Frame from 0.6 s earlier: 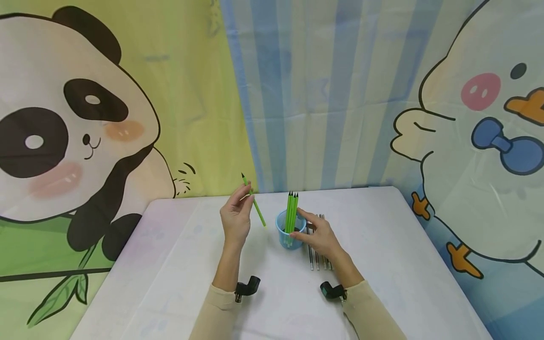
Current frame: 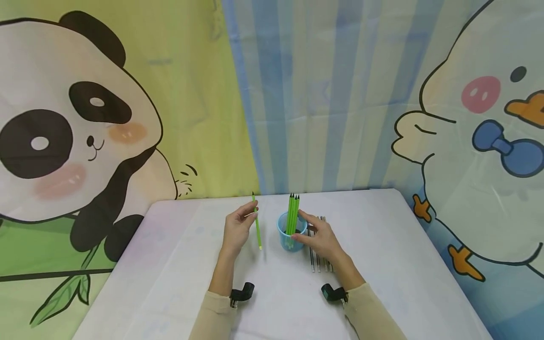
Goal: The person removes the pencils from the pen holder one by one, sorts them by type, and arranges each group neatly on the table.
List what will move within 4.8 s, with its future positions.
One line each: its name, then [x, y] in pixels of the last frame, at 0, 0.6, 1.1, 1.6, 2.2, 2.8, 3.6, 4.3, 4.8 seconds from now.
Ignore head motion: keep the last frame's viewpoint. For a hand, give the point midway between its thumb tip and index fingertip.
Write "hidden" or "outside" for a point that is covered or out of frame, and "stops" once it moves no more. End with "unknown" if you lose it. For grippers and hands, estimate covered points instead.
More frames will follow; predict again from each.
green pencil: [257, 222] [266, 235] [269, 238] [271, 242] stops
left hand: [255, 210] [266, 222] [270, 228] [272, 231] [274, 233] [273, 232] [268, 222] [268, 208] [276, 207]

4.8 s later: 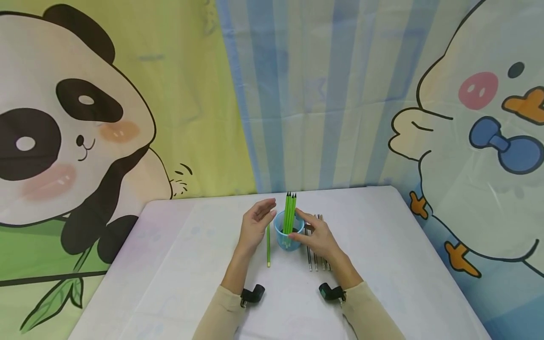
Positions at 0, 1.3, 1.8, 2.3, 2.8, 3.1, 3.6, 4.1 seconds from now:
green pencil: hidden [287, 218] [285, 216] [284, 213] [281, 210] [280, 209] [265, 204] [248, 205]
left hand: [273, 207] [286, 212] [285, 212] [282, 210] [280, 207] [279, 205] [260, 197] [245, 197]

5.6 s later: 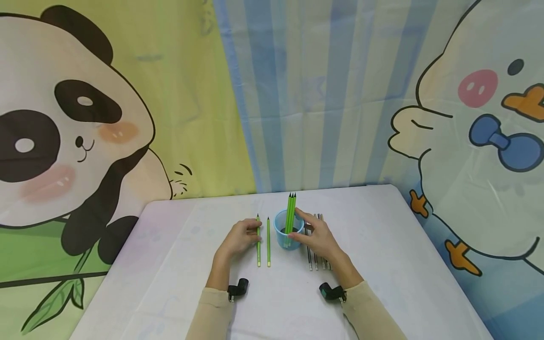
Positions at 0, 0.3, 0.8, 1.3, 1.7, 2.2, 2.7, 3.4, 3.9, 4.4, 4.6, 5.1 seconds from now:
left hand: [259, 233] [261, 233] [262, 233] [263, 234] [263, 234] [263, 232] [262, 224] [266, 210] [275, 205] [282, 204] stops

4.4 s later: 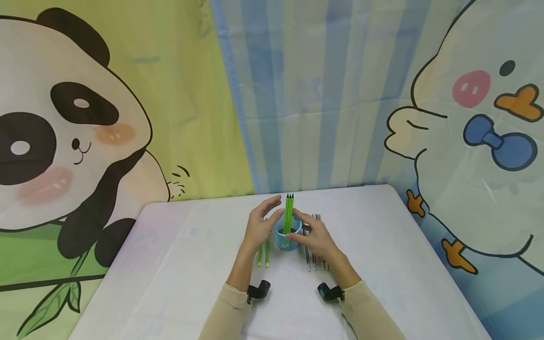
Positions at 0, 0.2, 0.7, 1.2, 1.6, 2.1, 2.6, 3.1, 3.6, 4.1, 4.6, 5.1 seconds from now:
green pencil: hidden hidden [286, 218] [286, 218] [286, 219] [286, 217] [286, 216] [284, 214] [281, 209] [277, 206] [260, 203] [253, 206]
left hand: [280, 204] [283, 204] [284, 205] [287, 208] [287, 209] [287, 210] [286, 210] [283, 207] [280, 203] [274, 200] [254, 194] [248, 197]

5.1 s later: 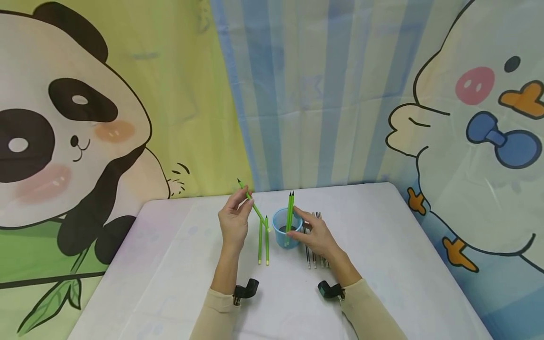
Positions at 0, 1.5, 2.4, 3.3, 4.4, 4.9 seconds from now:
green pencil: [252, 204] [250, 234] [254, 238] [254, 239] [253, 249] [253, 249]
left hand: [247, 195] [251, 223] [255, 227] [256, 229] [255, 220] [264, 208]

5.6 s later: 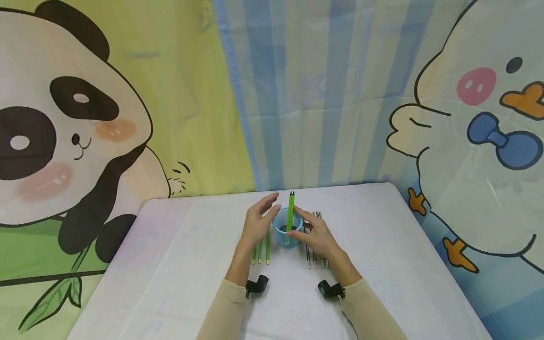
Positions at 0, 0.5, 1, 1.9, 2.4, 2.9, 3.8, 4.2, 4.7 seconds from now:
green pencil: hidden [289, 216] [290, 216] [287, 215] [284, 215] [284, 213] [281, 208] [279, 206] [274, 204]
left hand: [277, 201] [283, 205] [287, 207] [287, 209] [287, 209] [284, 207] [280, 202] [276, 200] [271, 198]

